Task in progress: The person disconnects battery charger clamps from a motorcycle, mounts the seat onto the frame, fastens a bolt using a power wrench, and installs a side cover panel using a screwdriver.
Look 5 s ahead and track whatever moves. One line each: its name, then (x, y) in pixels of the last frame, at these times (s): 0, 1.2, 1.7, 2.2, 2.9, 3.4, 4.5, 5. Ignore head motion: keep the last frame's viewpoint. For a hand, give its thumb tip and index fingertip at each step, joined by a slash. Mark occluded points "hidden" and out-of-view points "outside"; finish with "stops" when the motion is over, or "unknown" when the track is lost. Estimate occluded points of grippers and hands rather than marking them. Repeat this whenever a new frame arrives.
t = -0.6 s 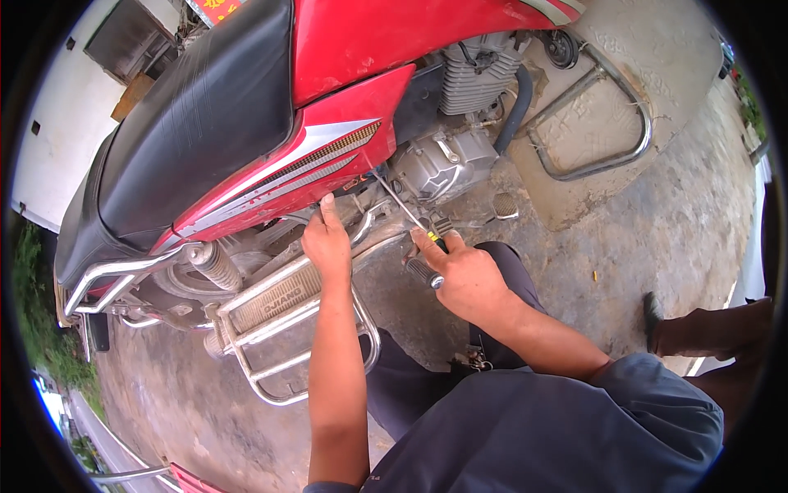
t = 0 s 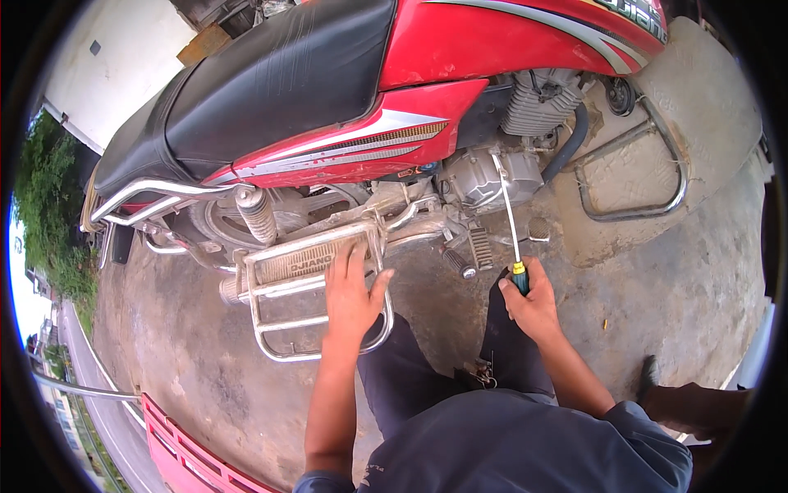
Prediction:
screwdriver with green and yellow handle: (515, 244) (531, 264) (530, 277) (574, 311) (628, 415) (331, 456) (121, 209) (132, 156)
chrome folding side rack: (318, 302) (277, 221) (264, 242) (264, 242) (264, 242) (264, 242) hidden hidden
left hand: (386, 272)/(362, 249) (298, 197)/(261, 160) (492, 254)/(487, 244) (500, 164)/(486, 160) (233, 482)/(239, 482) (197, 478)/(204, 484) (121, 271)/(124, 273) (135, 188)/(138, 189)
right hand: (500, 284)/(509, 271) (517, 297)/(521, 301) (518, 306)/(522, 310) (559, 352)/(569, 355) (608, 450)/(619, 449) (332, 479)/(348, 492) (114, 222)/(123, 218) (125, 160)/(130, 171)

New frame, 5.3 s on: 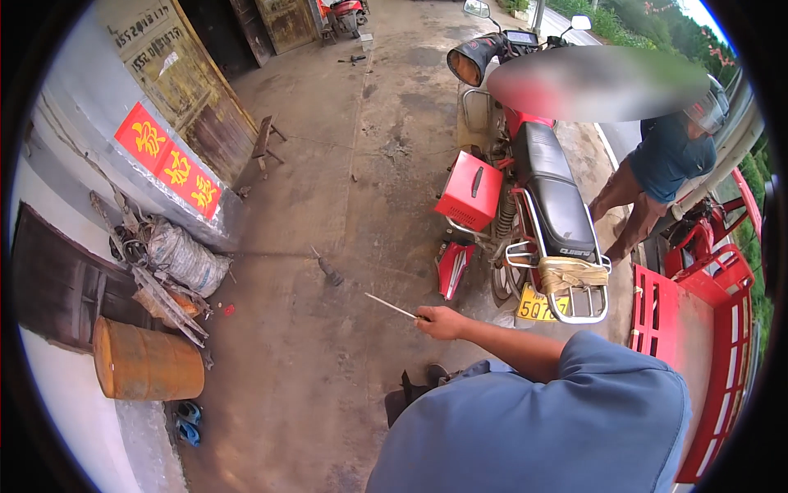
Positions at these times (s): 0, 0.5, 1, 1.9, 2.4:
screwdriver with green and yellow handle: (405, 313) (362, 248) (361, 165) (459, 115) (502, 145)
left hand: (354, 455)/(356, 452) (279, 370)/(284, 369) (355, 181)/(361, 179) (459, 114)/(455, 114) (500, 149)/(509, 139)
right hand: (420, 324)/(423, 323) (365, 259)/(371, 259) (357, 163)/(361, 170) (477, 164)/(486, 175) (498, 166)/(508, 177)

